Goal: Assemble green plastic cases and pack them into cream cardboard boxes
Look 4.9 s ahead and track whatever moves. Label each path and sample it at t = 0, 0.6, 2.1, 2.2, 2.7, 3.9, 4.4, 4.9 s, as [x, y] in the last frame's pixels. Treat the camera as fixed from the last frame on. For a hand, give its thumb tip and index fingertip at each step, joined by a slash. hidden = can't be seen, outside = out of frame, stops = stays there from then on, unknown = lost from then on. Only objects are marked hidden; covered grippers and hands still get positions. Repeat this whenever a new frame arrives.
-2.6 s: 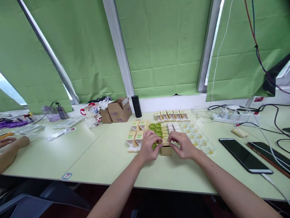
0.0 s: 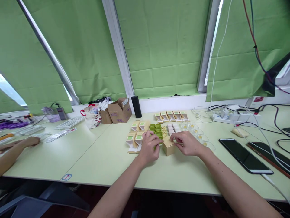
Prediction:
cream cardboard box: [169, 147] [169, 148] [149, 114] [150, 114] [151, 116] hidden hidden [150, 114]
left hand: [158, 144]/[165, 143] [163, 147]/[167, 149] [149, 113]/[150, 109] [150, 114]/[150, 110] [151, 117]/[151, 114] unknown
right hand: [178, 145]/[173, 143] [178, 141]/[171, 143] [176, 137]/[171, 136] [175, 137]/[170, 137] [173, 140]/[168, 138] [170, 143]/[166, 142] [169, 147]/[168, 150] [168, 153]/[169, 157]

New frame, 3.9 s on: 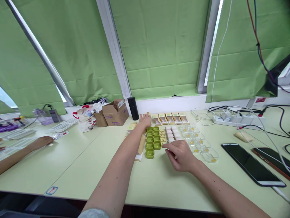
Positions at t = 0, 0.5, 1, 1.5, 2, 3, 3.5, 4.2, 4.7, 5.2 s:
green plastic case: [150, 154] [150, 154] [150, 154] [152, 156] [157, 154] [164, 141] [163, 141] [164, 139] [163, 142] [158, 142]
right hand: [169, 152]/[164, 150] [168, 156]/[166, 159] [167, 161]/[168, 166] [163, 162]/[161, 159] [161, 160]/[157, 144] [166, 145]/[168, 132] [168, 141]/[166, 132] [166, 145]/[166, 136] [166, 145]/[164, 136] [168, 143]/[164, 141]

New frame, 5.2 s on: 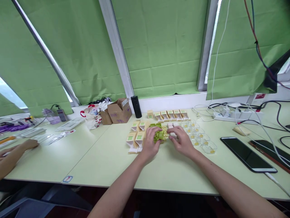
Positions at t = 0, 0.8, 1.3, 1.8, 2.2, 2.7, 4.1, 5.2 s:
small yellow plastic insert: hidden hidden [167, 135] [171, 131] [171, 131] [169, 131] [167, 139] hidden
left hand: [160, 139]/[162, 131] [160, 137]/[157, 127] [160, 137]/[157, 127] [163, 139]/[161, 130] [164, 140]/[161, 130] [164, 140]/[162, 130] [168, 144]/[166, 133] [166, 141]/[165, 131]
right hand: [170, 136]/[166, 135] [172, 143]/[165, 143] [168, 135]/[167, 135] [172, 129]/[172, 132] [172, 129]/[173, 131] [170, 132]/[171, 130] [168, 137]/[167, 140] [169, 141]/[164, 131]

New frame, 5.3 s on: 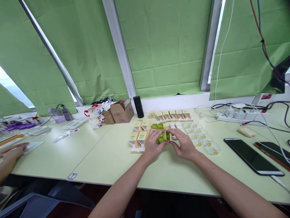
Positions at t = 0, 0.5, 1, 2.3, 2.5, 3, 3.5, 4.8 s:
left hand: [169, 141]/[166, 130] [163, 135]/[164, 136] [165, 136]/[164, 138] [165, 135]/[163, 137] [165, 135]/[162, 137] [164, 134]/[162, 137] [165, 137]/[162, 130] [166, 139]/[166, 130]

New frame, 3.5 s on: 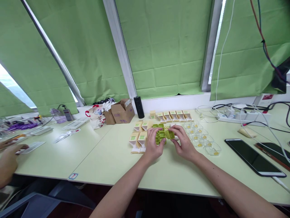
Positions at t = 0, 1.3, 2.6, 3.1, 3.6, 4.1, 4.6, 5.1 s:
green plastic case: [169, 134] [167, 135] [167, 135] [167, 135] [167, 134] [169, 133] [169, 137] [161, 130]
left hand: [165, 138]/[163, 130] [166, 139]/[166, 131] [165, 139]/[166, 130] [166, 139]/[166, 130] [167, 139]/[166, 129] [165, 139]/[166, 130] [167, 140]/[170, 133] [164, 135]/[159, 126]
right hand: [173, 139]/[168, 130] [171, 140]/[166, 135] [171, 140]/[165, 136] [172, 139]/[165, 137] [171, 139]/[166, 135] [173, 132]/[172, 135] [173, 132]/[171, 136] [178, 136]/[175, 133]

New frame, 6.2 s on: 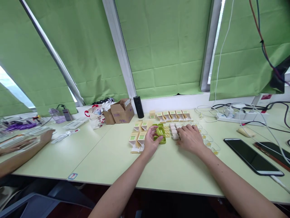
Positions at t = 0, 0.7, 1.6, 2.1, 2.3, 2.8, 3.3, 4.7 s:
green plastic case: [159, 131] [160, 131] [161, 132] [161, 133] [162, 133] [164, 135] [166, 136] [167, 133]
white plastic block: hidden [180, 138] [174, 131] [174, 132] [173, 130] [170, 133] [170, 135] [170, 136]
left hand: [164, 136]/[158, 128] [164, 136]/[158, 128] [165, 138]/[160, 129] [163, 138]/[160, 129] [164, 138]/[160, 129] [166, 140]/[165, 130] [167, 141]/[166, 131] [167, 140]/[166, 127]
right hand: [180, 141]/[179, 134] [183, 137]/[181, 137] [173, 133]/[174, 128] [172, 136]/[171, 130] [173, 134]/[172, 127] [169, 134]/[168, 131] [169, 134]/[167, 134] [167, 136]/[171, 135]

